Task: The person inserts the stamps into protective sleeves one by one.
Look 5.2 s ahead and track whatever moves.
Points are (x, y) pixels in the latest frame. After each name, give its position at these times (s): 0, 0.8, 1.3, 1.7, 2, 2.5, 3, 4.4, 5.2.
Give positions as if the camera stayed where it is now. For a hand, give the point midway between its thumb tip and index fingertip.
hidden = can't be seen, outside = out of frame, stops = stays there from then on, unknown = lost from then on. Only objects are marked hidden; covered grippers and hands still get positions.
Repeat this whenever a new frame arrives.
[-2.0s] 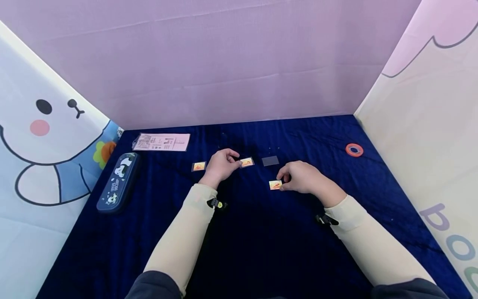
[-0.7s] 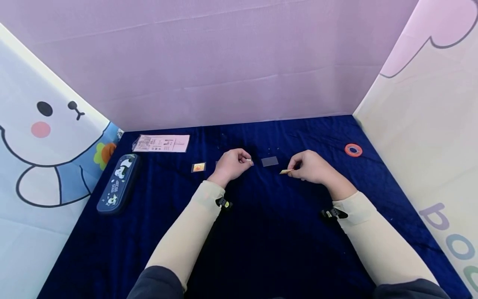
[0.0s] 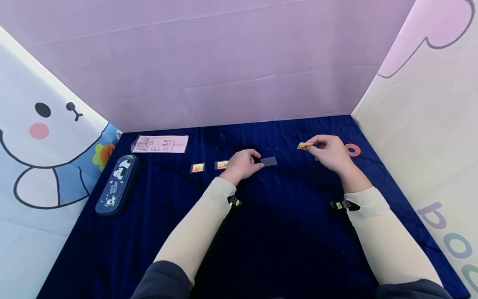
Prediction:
yellow and red stamp: (303, 146) (305, 145) (302, 147) (291, 143) (278, 141) (261, 134) (249, 133) (248, 135) (248, 138)
clear plastic stamp sleeve: (269, 161) (272, 165) (261, 156) (249, 146) (241, 141) (230, 137) (227, 136) (235, 142) (237, 141)
left hand: (261, 162) (264, 165) (253, 155) (242, 146) (233, 140) (225, 135) (224, 138) (234, 144) (234, 144)
right hand: (305, 147) (307, 146) (304, 147) (292, 143) (280, 140) (262, 133) (251, 132) (251, 135) (249, 140)

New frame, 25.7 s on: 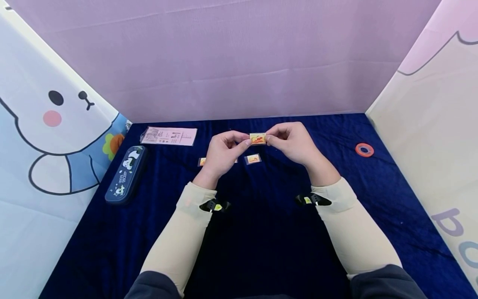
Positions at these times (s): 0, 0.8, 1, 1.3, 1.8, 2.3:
right hand: (263, 138) (263, 138) (263, 138) (263, 138) (270, 133) (282, 139)

